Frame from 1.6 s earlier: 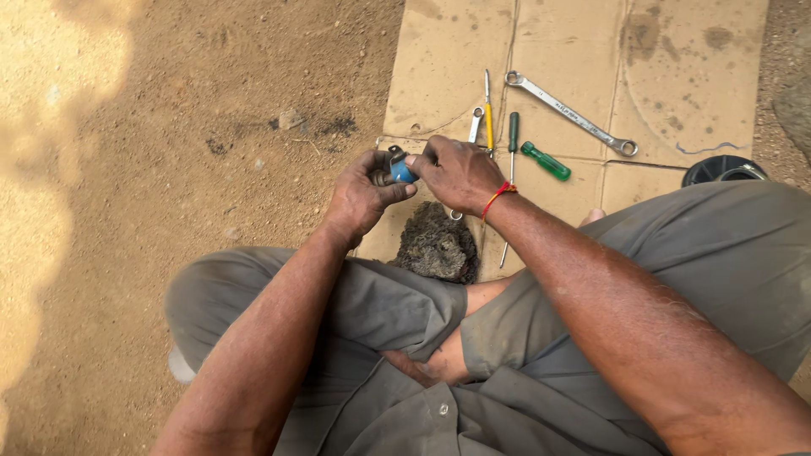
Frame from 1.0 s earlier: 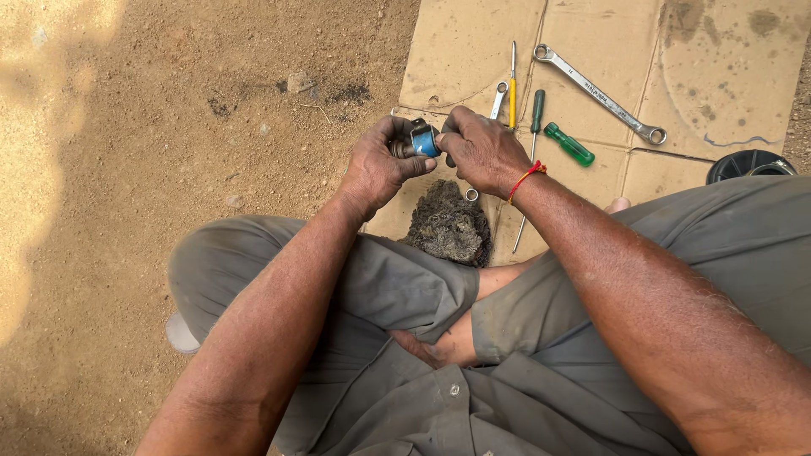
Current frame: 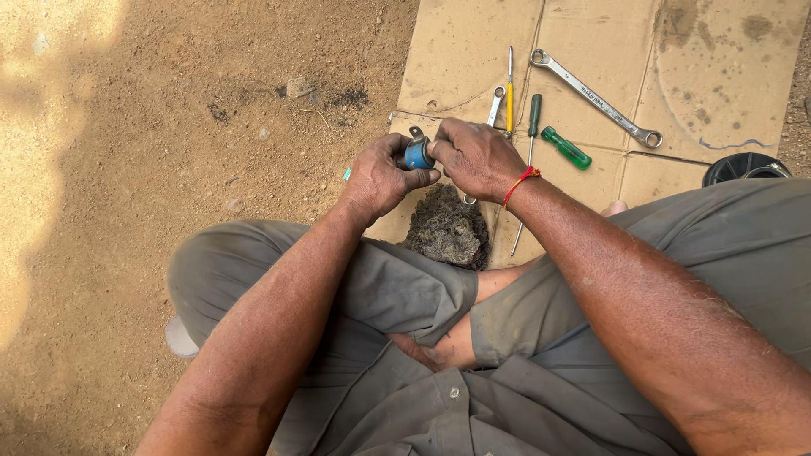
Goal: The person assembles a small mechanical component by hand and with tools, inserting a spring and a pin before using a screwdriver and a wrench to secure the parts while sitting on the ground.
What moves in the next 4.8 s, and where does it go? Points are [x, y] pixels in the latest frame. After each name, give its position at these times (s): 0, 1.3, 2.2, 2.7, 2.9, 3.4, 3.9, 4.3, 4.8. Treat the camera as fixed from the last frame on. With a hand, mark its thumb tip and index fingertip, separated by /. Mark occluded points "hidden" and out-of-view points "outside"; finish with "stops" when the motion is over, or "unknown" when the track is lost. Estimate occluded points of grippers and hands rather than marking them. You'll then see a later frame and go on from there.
left hand: [438, 180]/[412, 155] [434, 173]/[414, 146] [436, 180]/[413, 153] [435, 184]/[416, 156] [436, 182]/[413, 154] [436, 185]/[413, 157] [435, 181]/[413, 155] [434, 186]/[410, 148] [437, 178]/[408, 138]
right hand: [433, 147]/[445, 150] [427, 149]/[443, 144] [431, 149]/[448, 158] [430, 146]/[455, 159] [434, 148]/[449, 164] [432, 148]/[451, 161] [431, 150]/[445, 150] [436, 148]/[440, 173] [437, 143]/[442, 167]

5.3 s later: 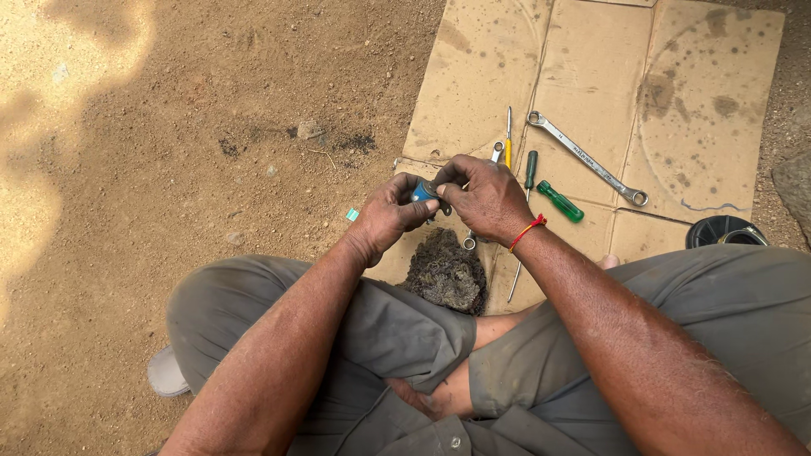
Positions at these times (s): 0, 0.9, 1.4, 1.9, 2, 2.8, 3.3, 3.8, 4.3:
blue cylindrical component with metal bracket: [423, 194] [431, 197] [425, 201] [430, 201] [436, 213] [393, 165] [407, 171] [423, 184] [439, 208]
large silver double ring wrench: [587, 158] [587, 158] [587, 158] [587, 158] [587, 158] [580, 133] [550, 109] [513, 137] [485, 140]
left hand: [439, 207]/[430, 190] [434, 195]/[425, 183] [441, 223]/[425, 191] [427, 220]/[432, 192] [424, 223]/[431, 196] [418, 170]/[404, 160] [431, 185]/[410, 162] [436, 210]/[427, 178] [447, 235]/[448, 200]
right hand: [440, 189]/[442, 184] [447, 189]/[453, 190] [442, 192]/[450, 192] [449, 195]/[450, 215] [450, 200]/[453, 221] [565, 143]/[576, 128] [534, 85]/[530, 83] [491, 127]/[503, 157] [451, 207]/[459, 192]

